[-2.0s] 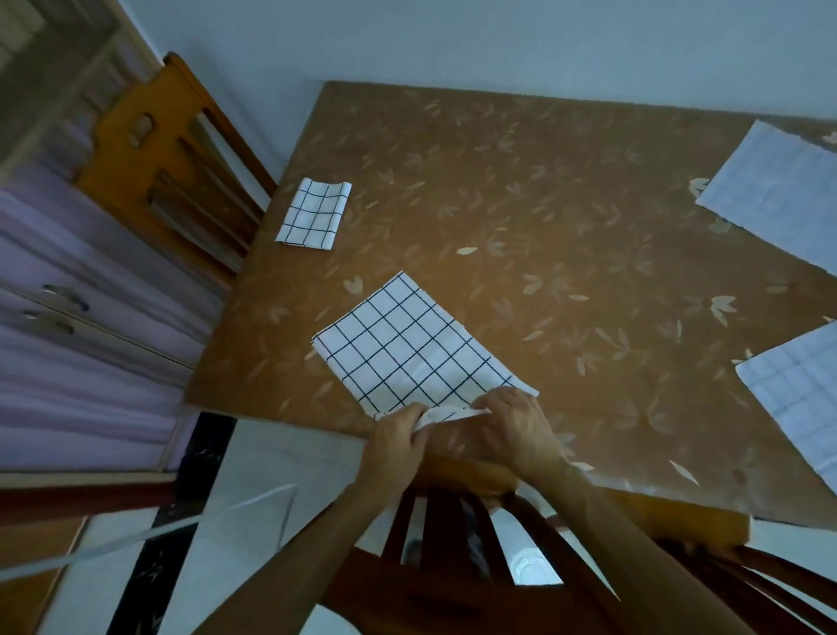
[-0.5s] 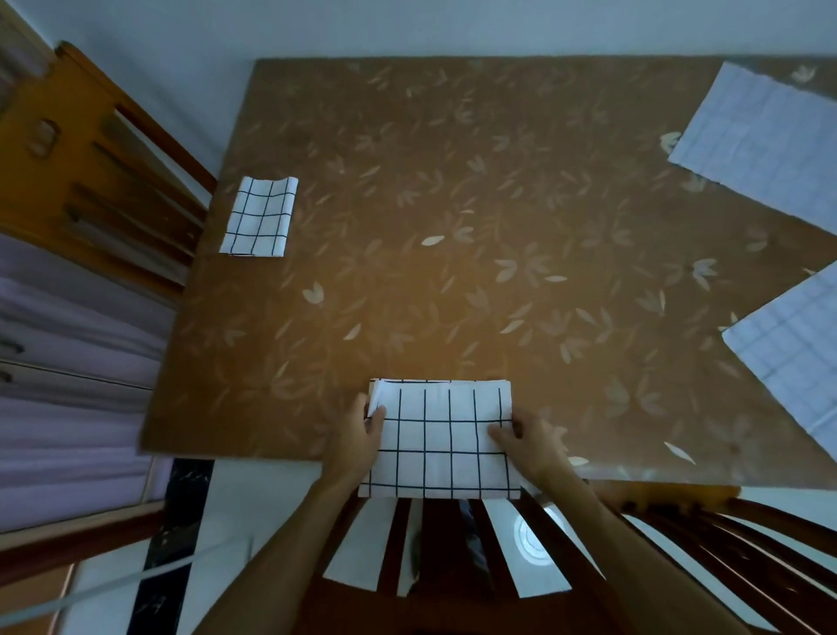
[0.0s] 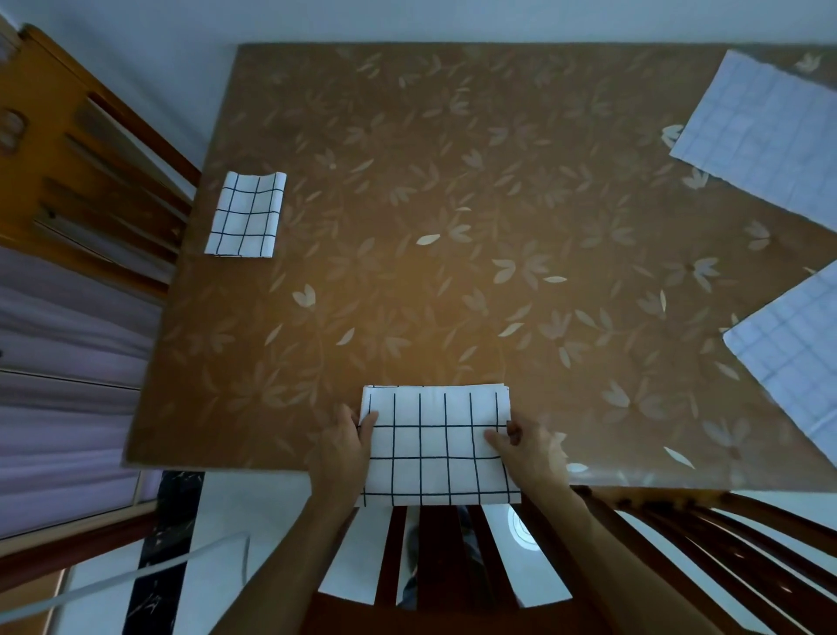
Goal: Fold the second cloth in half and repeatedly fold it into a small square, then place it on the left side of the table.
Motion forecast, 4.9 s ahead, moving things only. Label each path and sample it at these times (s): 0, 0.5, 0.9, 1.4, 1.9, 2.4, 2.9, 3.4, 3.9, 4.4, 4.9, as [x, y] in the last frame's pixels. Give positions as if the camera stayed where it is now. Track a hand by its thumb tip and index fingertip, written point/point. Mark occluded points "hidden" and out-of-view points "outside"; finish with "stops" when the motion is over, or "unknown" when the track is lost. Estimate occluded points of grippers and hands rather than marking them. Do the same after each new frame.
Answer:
white cloth with black grid: [437, 444] [436, 446] [437, 447] [440, 438] [436, 437] [432, 442] [430, 446] [430, 448] [452, 429] [461, 372] [459, 380]
left hand: [370, 410]/[355, 427] [373, 410]/[355, 420] [388, 417]/[398, 413] [407, 453]/[399, 407] [415, 452]/[393, 403] [399, 442]/[377, 398] [373, 464]/[348, 471] [376, 467]/[379, 453] [381, 380]/[384, 378] [420, 369]/[415, 360] [399, 364]/[404, 359]
right hand: [490, 430]/[505, 433] [492, 435]/[510, 436] [468, 454]/[451, 421] [454, 458]/[417, 410] [427, 445]/[420, 405] [477, 435]/[494, 392] [474, 432]/[494, 392] [441, 432]/[452, 375] [434, 360]/[441, 350] [468, 309]/[473, 297] [517, 383]/[484, 371]

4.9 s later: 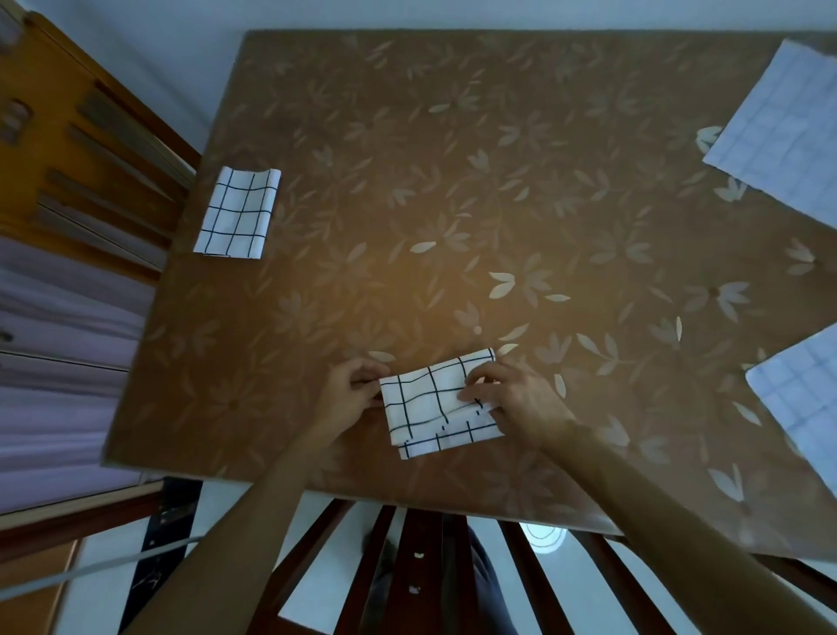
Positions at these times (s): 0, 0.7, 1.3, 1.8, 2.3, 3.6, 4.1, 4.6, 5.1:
white cloth with black grid: [441, 403] [442, 404] [435, 407] [431, 367] [431, 396] [417, 429] [423, 426] stops
left hand: [379, 381]/[385, 376] [397, 388]/[393, 380] [395, 389]/[395, 380] [377, 390]/[379, 379] [395, 416]/[396, 416] [426, 451]/[421, 411] [423, 448]/[422, 401] [414, 451]/[404, 402] [385, 479]/[385, 436]
right hand: [503, 412]/[466, 397] [465, 426]/[468, 406] [441, 412]/[465, 368] [473, 404]/[500, 367] [450, 406]/[447, 393] [421, 468]/[441, 406] [432, 452]/[453, 409] [436, 457]/[456, 418] [451, 500]/[468, 453]

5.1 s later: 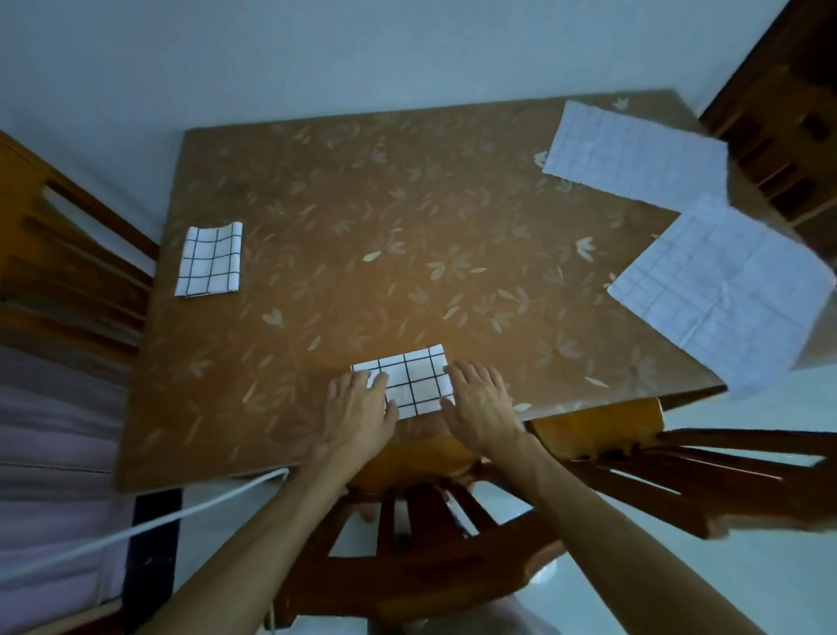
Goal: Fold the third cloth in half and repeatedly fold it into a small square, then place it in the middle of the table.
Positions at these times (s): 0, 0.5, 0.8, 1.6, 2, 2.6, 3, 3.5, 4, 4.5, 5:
white cloth with black grid: [726, 291] [726, 291] [726, 291] [726, 291] [726, 291] [726, 291] [738, 292] [755, 286] [763, 280] [781, 291] [738, 305]
left hand: [392, 399]/[383, 375] [482, 404]/[477, 386] [641, 433]/[630, 406] outside outside [752, 372]/[751, 380] [749, 376]/[742, 371] [738, 347]/[748, 337] [668, 336]/[679, 319] [761, 255]/[744, 266] [699, 245]/[692, 255]
right hand: [444, 394]/[446, 363] [551, 413]/[559, 379] [706, 455]/[710, 422] outside outside [823, 358]/[800, 332] [800, 347]/[770, 327] [763, 373]/[734, 331] outside/[836, 311] outside [834, 264]/[835, 277]

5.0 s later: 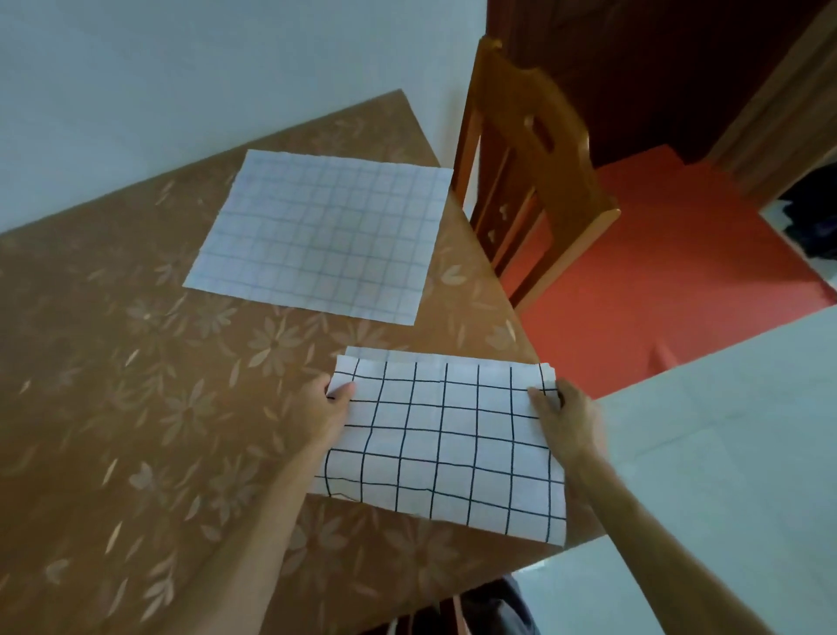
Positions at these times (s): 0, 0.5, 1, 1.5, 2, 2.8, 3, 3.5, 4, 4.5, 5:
white cloth with black grid: [442, 443] [446, 439] [441, 435] [442, 436] [441, 436] [438, 435] [437, 436] [433, 434] [378, 474] [330, 542] [324, 537]
left hand: [351, 383]/[333, 406] [358, 360]/[339, 354] [439, 439]/[429, 392] [427, 481]/[392, 406] [428, 500]/[420, 435] [384, 495]/[362, 437] [436, 505]/[433, 467] [543, 534]/[538, 526] [387, 575]/[394, 572] [222, 630]/[254, 607] [225, 596]/[261, 561]
right hand: [534, 387]/[543, 404] [546, 388]/[571, 377] [456, 425]/[466, 386] [499, 420]/[520, 376] [444, 492]/[459, 444] [528, 482]/[546, 436] [557, 472]/[552, 437] [602, 504]/[577, 475] [486, 504]/[504, 419] [369, 558]/[403, 476] [356, 538]/[385, 486]

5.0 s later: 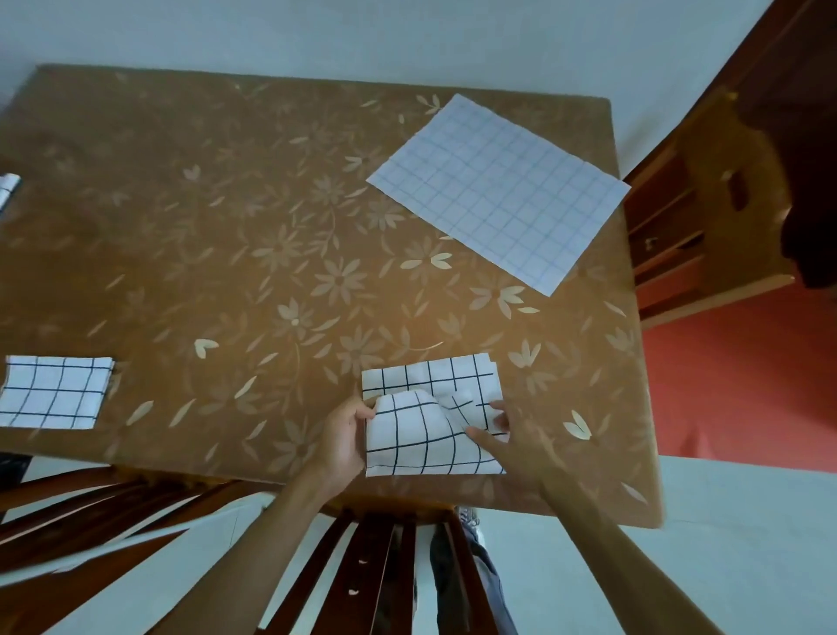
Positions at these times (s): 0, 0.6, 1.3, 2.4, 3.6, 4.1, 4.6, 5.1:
white cloth with black grid: [433, 416] [439, 412] [460, 433] [455, 427] stops
left hand: [374, 413]/[405, 402] [392, 392]/[412, 391] [405, 443]/[408, 426] [400, 391]/[390, 406] [437, 438]/[419, 392] [421, 460]/[394, 404] [423, 456]/[399, 403] [463, 498]/[477, 481]
right hand: [468, 426]/[490, 404] [480, 412]/[473, 415] [510, 459]/[504, 436] [515, 393]/[526, 420] [454, 430]/[461, 389] [490, 425]/[506, 390] [510, 450]/[526, 408] [532, 468]/[523, 460]

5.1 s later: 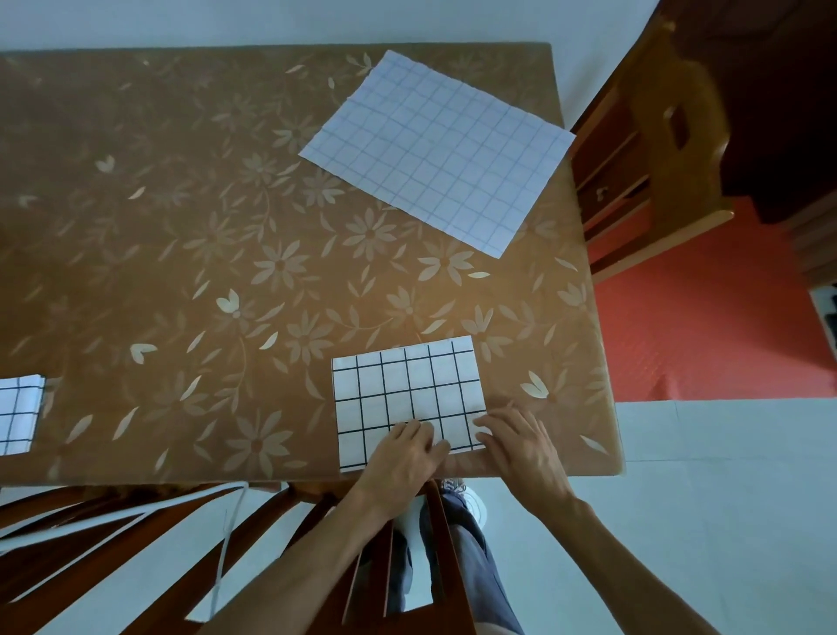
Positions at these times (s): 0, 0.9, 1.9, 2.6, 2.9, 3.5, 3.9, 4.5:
white cloth with black grid: [408, 399] [377, 385] [373, 400] [376, 385] [375, 383] [371, 375] [376, 384] [376, 397]
left hand: [426, 471]/[437, 453] [380, 412]/[375, 398] [339, 436]/[340, 433] [328, 395]/[330, 406] [327, 387]/[326, 395] [375, 396]/[358, 359] [371, 396]/[349, 357] [344, 408]/[320, 416]
right hand: [488, 433]/[481, 426] [419, 398]/[423, 392] [427, 436]/[419, 421] [415, 367]/[427, 339] [414, 365]/[429, 341] [372, 398]/[366, 358] [387, 397]/[399, 356] [381, 377]/[383, 348]

